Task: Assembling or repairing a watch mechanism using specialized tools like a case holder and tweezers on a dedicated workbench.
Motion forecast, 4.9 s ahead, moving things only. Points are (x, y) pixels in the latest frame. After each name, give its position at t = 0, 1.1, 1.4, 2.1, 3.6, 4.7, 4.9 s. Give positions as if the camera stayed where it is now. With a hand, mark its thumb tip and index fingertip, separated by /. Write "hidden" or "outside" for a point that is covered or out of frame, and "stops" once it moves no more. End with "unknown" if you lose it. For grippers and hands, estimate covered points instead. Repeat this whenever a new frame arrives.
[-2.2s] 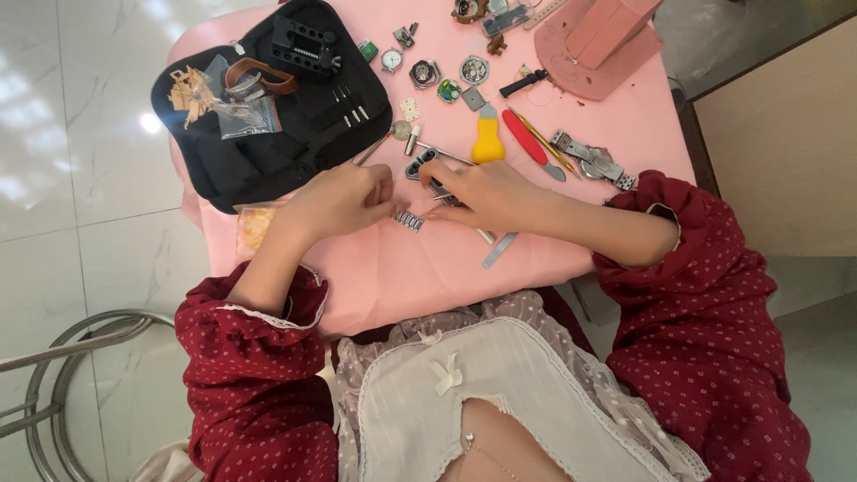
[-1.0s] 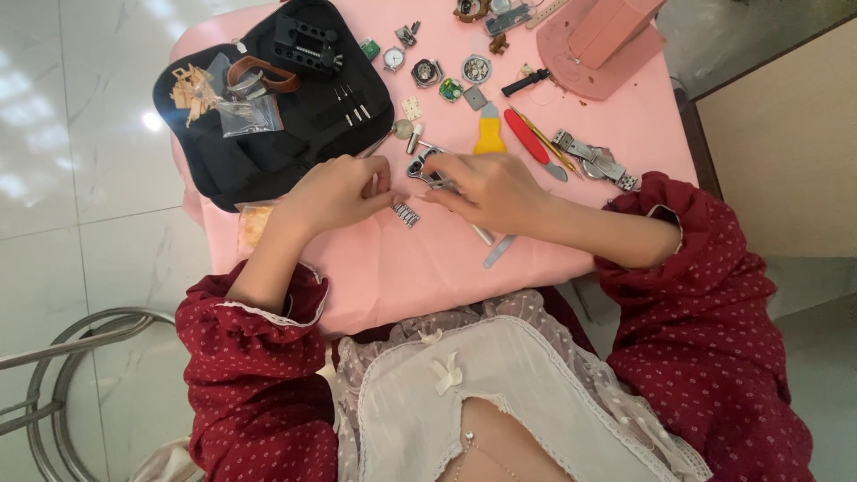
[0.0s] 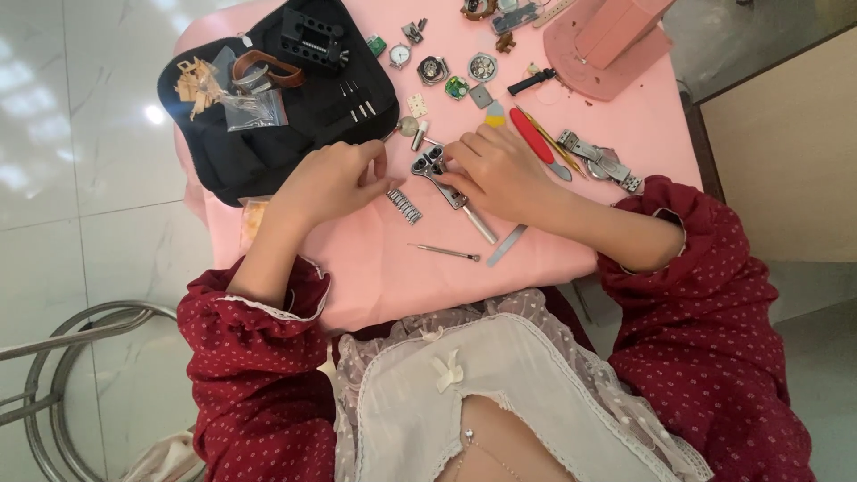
silver metal watch band segment: (403, 204) (403, 204) (403, 204) (413, 221) (411, 196) stops
silver pin punch with round cap: hidden (346, 164) (362, 158) (427, 203) (440, 164) (437, 182) (437, 181)
left hand: (389, 184)/(381, 178) (339, 195)/(330, 181) (342, 188)/(342, 169) (412, 206)/(422, 167) (408, 197)/(404, 185) (405, 194)/(401, 185) (401, 193)/(398, 185)
right hand: (439, 175)/(448, 157) (418, 213)/(413, 185) (421, 217)/(421, 197) (419, 209)/(424, 199) (431, 195)/(422, 173) (431, 197)/(425, 183) (430, 196)/(424, 183)

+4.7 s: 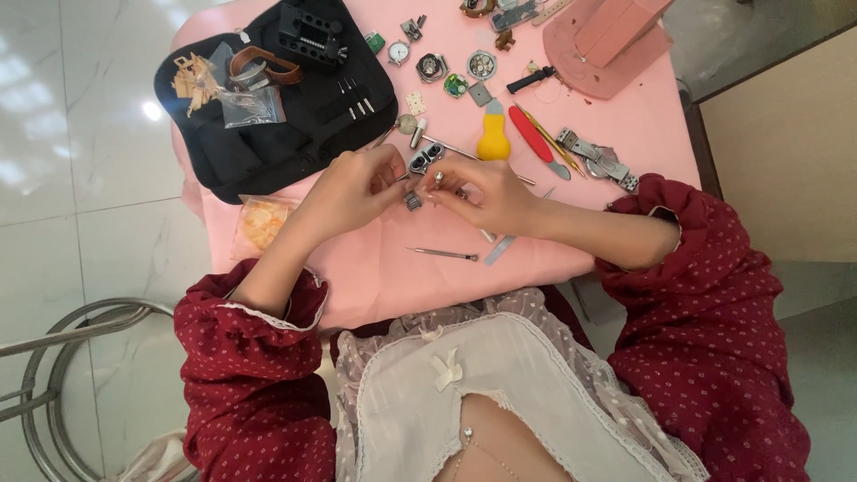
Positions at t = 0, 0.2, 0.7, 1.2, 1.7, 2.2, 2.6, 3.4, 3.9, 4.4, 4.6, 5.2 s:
silver pin punch with round cap: (437, 179) (437, 178) (437, 180) (440, 179) (439, 188) (434, 184) (434, 180) (425, 165) (420, 185) (423, 178) (423, 174) (412, 151)
left hand: (404, 191)/(401, 182) (401, 190)/(397, 183) (399, 192)/(397, 173) (397, 197)/(393, 167) (397, 198)/(388, 185) (391, 197)/(391, 183) (395, 219)/(394, 192) (396, 215)/(394, 195) (388, 208)/(400, 180) (403, 212)/(411, 185) (399, 214)/(406, 195) (396, 218)/(407, 170)
right hand: (430, 195)/(425, 180) (429, 193)/(424, 180) (427, 197)/(426, 189) (429, 192)/(432, 187) (423, 196)/(423, 191) (418, 189)/(415, 184) (418, 189)/(417, 184) (415, 176)/(420, 180) (409, 194)/(411, 194) (410, 191)/(415, 188) (409, 187)/(412, 187) (404, 167)/(417, 182)

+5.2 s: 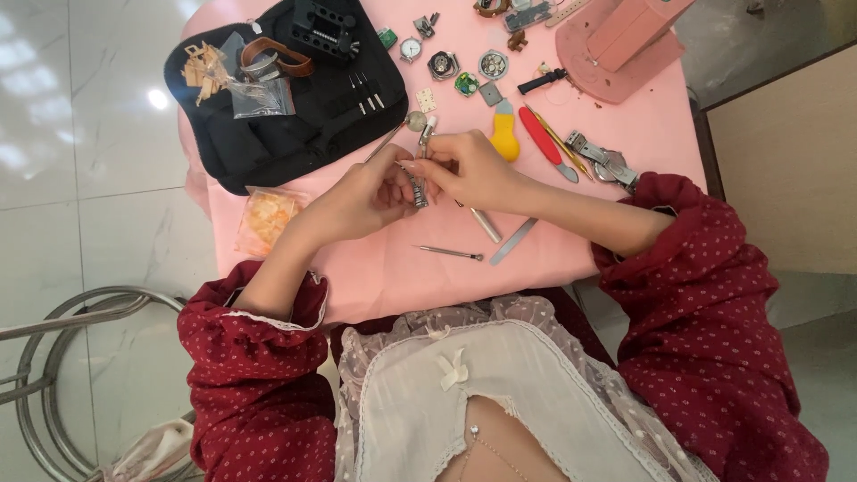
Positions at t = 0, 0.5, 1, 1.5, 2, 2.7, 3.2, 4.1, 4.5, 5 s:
silver watch case opener wrench: (477, 214) (477, 214) (477, 214) (477, 214) (455, 184) (457, 170) (457, 170) (451, 187) (454, 191) (459, 162)
silver pin punch with round cap: (422, 150) (414, 176) (419, 191) (419, 189) (416, 187) stops
left hand: (403, 216)/(415, 169) (405, 215)/(414, 166) (430, 203)/(443, 172) (428, 193)/(431, 181) (421, 194)/(418, 192) stops
right hand: (413, 165)/(426, 181) (412, 189)/(418, 191) (417, 204)/(427, 194) (421, 207)/(437, 198) (461, 218)/(481, 194) (487, 198)/(480, 169) (486, 190)/(471, 163) (459, 208)/(459, 175) (479, 217)/(471, 183) (488, 191)/(475, 155)

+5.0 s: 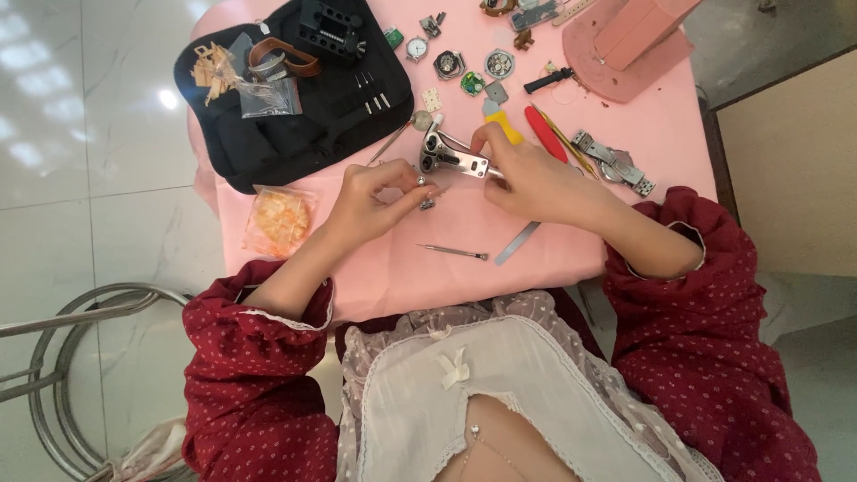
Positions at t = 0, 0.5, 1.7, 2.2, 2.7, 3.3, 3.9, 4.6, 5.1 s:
silver watch case opener wrench: (463, 161) (466, 151) (460, 165) (458, 172) (454, 172) (456, 172) (445, 177) (432, 177) (425, 179)
left hand: (431, 189)/(419, 191) (431, 189)/(421, 192) (434, 191)/(422, 195) (439, 193)/(421, 199) (437, 198)/(427, 198) (438, 197)/(429, 197) (437, 199)/(429, 200) (445, 205)/(437, 196) (445, 205)/(430, 198)
right hand: (492, 189)/(479, 153) (469, 173)/(483, 143) (475, 165)/(477, 155) (473, 172)/(474, 162) (469, 175)/(473, 167) (468, 177)/(471, 167) (463, 181)/(465, 170) (448, 182)/(446, 167) (445, 185)/(440, 170)

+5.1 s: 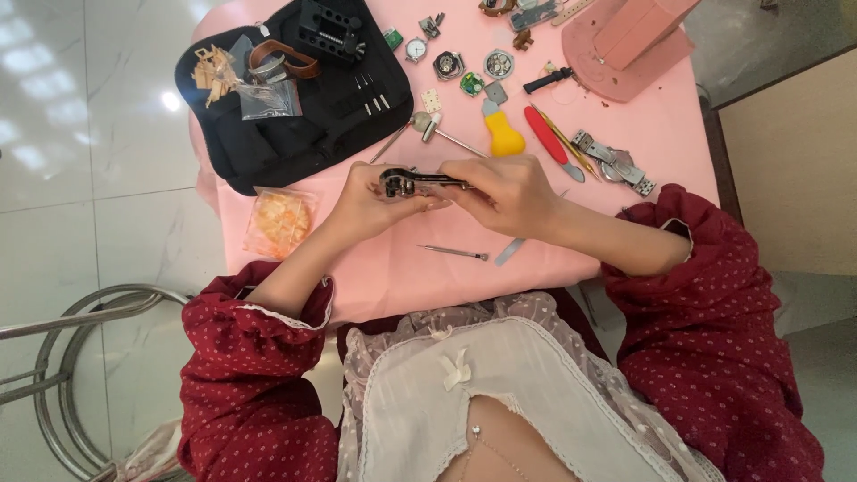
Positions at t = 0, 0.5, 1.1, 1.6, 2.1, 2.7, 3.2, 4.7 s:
silver watch case opener wrench: (426, 181) (414, 189) (407, 175) (413, 173) (410, 184) (404, 180) (405, 180) (407, 173)
right hand: (446, 186)/(441, 171) (439, 189)/(429, 175) (430, 181)/(419, 165) (434, 179)/(422, 162) stops

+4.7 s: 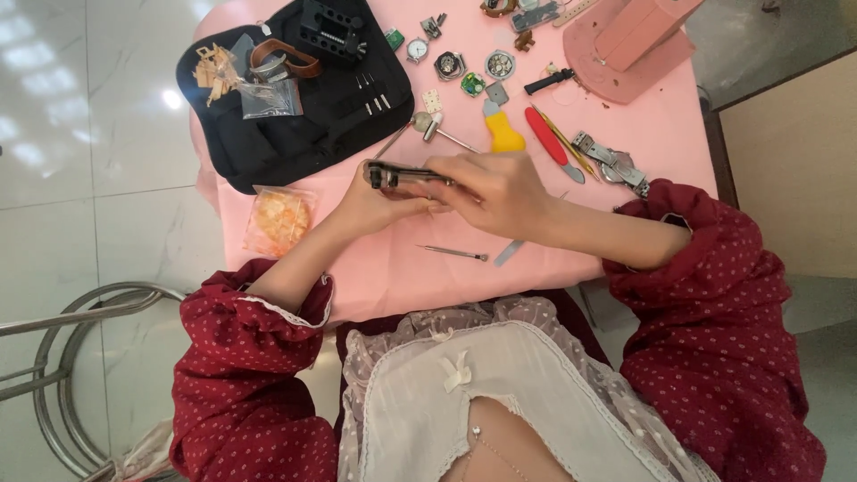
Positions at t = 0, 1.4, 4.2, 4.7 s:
silver watch case opener wrench: (408, 174) (426, 165) (444, 161) (437, 158)
right hand: (433, 183)/(428, 169) (446, 164)/(440, 161) (453, 63)/(475, 33) (442, 175)/(447, 148)

